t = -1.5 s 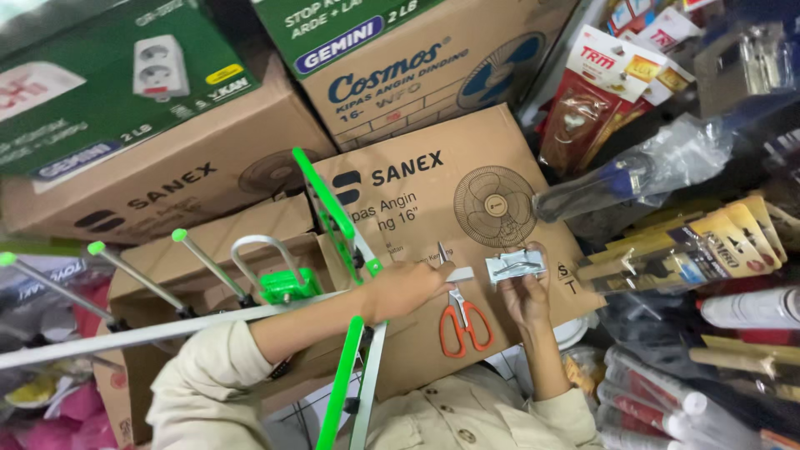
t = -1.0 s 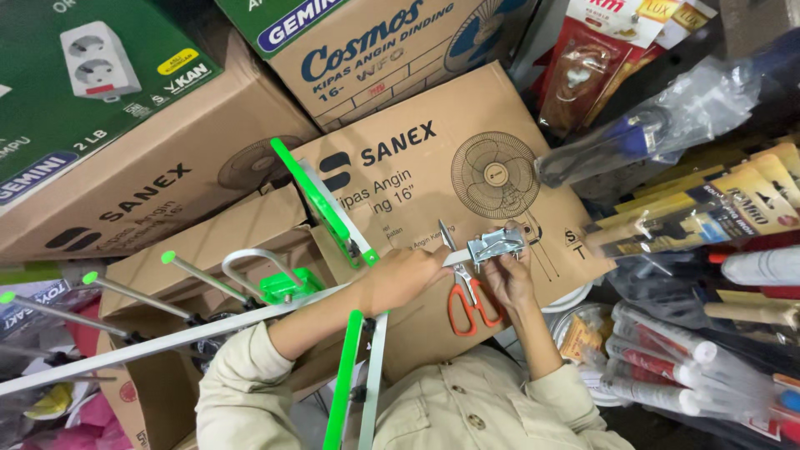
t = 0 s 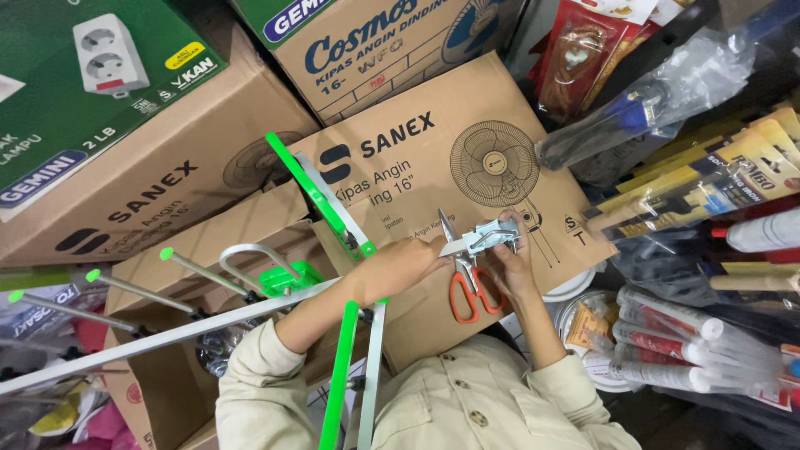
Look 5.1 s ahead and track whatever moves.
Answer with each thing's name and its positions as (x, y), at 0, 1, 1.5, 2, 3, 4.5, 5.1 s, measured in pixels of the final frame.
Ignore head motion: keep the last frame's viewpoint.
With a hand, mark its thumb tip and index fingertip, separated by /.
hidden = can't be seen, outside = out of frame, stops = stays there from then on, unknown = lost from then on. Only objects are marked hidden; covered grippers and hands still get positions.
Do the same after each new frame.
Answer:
silver and green TV antenna: (278, 302) (265, 304) stops
metal mounting clamp with wing nuts: (491, 236) (473, 243) (482, 238) (487, 241) (478, 246) (477, 247) (450, 259)
left hand: (449, 264)/(435, 249) (431, 268)/(413, 254) (429, 269)/(419, 259) (431, 271)/(424, 260) (436, 278)/(427, 243) (435, 274)/(414, 266) (427, 274)/(420, 263)
right hand: (495, 246)/(501, 220) (482, 249)/(480, 226) (506, 239)/(490, 221) (506, 251)/(494, 221) (489, 258)/(480, 220) (512, 242)/(486, 233) (479, 263)/(468, 249)

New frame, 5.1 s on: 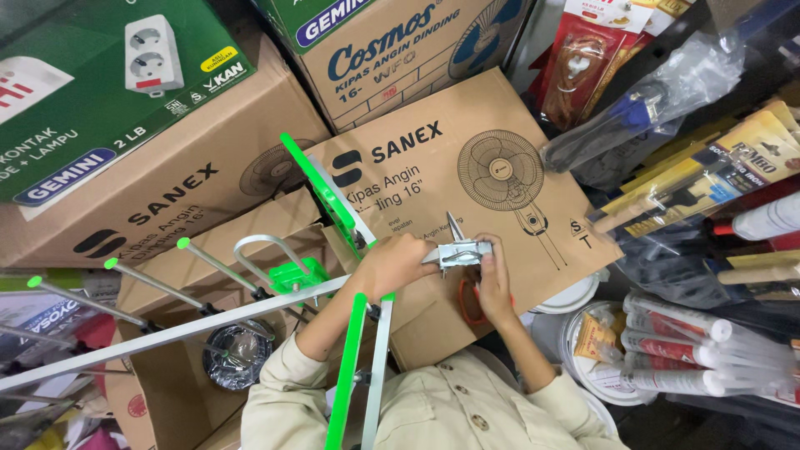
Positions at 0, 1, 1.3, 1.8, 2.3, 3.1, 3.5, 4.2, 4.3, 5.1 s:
metal mounting clamp with wing nuts: (461, 254) (462, 249) (459, 247) (456, 250) (459, 252) (450, 254) (439, 257) stops
left hand: (439, 268)/(432, 259) (454, 275)/(449, 241) (445, 271)/(449, 238) (452, 272)/(444, 242) (454, 272)/(445, 243) (451, 273)/(443, 241) (438, 273)/(429, 244) (436, 272)/(430, 249) stops
right hand: (489, 256)/(478, 244) (489, 248)/(474, 232) (490, 242)/(468, 231) (490, 244)/(463, 233) (486, 253)/(473, 226) (468, 266)/(468, 239) (457, 271)/(455, 251) (453, 277)/(460, 260) (452, 270)/(459, 263) (460, 276)/(453, 262)

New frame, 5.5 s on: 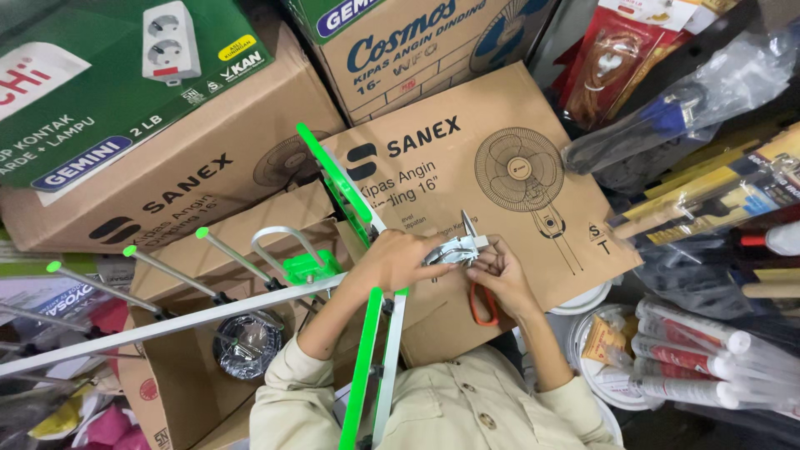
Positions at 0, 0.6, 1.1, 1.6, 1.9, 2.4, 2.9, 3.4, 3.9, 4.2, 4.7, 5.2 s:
right hand: (470, 271)/(475, 247) (460, 265)/(483, 257) (470, 264)/(460, 254) (487, 242)/(460, 247) (486, 250)/(470, 256) (468, 261)/(481, 248) (479, 246)/(461, 249) (481, 261)/(474, 244) (494, 240)/(466, 251) (481, 262)/(471, 246) (490, 243)/(464, 251) (497, 240)/(473, 245)

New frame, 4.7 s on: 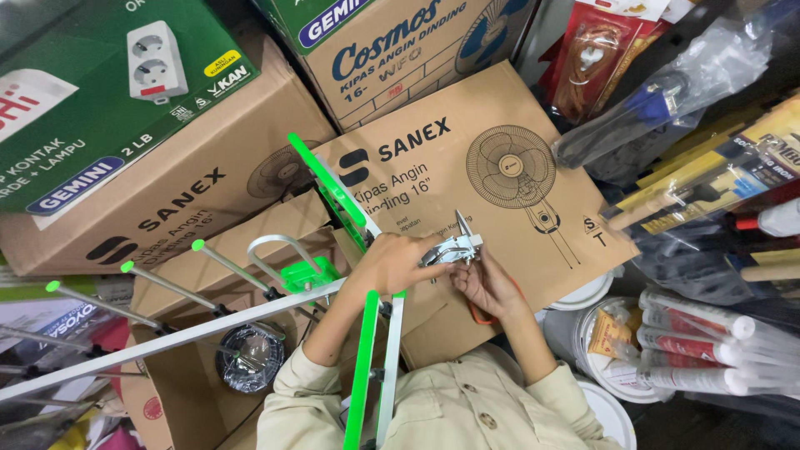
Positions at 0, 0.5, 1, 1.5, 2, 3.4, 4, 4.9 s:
right hand: (484, 243)/(459, 252) (491, 240)/(467, 246) (495, 241)/(466, 245) (497, 243)/(471, 233) (499, 243)/(471, 235) (483, 271)/(465, 254) (439, 278)/(434, 261) (459, 271)/(453, 264)

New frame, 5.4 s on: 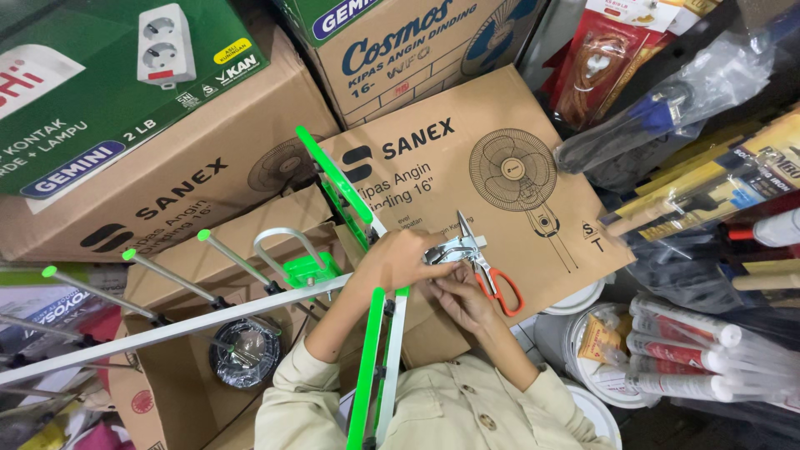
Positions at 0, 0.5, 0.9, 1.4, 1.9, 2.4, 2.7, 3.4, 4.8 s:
right hand: (442, 281)/(444, 259) (445, 276)/(442, 265) (447, 272)/(442, 262) (434, 282)/(436, 257) (451, 267)/(438, 267) (444, 269)/(434, 258) (434, 280)/(433, 260) (441, 278)/(435, 258) (458, 270)/(455, 261)

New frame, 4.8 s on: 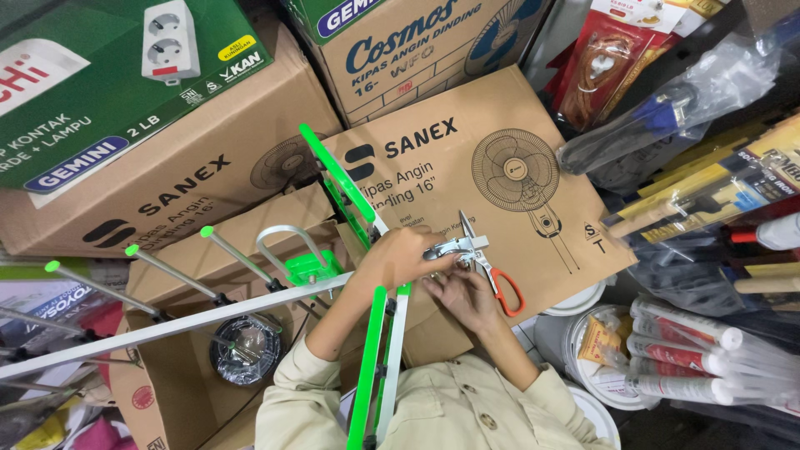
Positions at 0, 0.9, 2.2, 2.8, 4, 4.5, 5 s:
left hand: (453, 260)/(441, 250) (445, 257)/(432, 226) (422, 273)/(420, 248) (423, 273)/(423, 250) stops
right hand: (459, 272)/(456, 263) (462, 266)/(462, 242) (450, 271)/(446, 266) (436, 286)/(431, 262) (478, 255)/(474, 231) (462, 279)/(481, 224) (497, 261)/(510, 245)

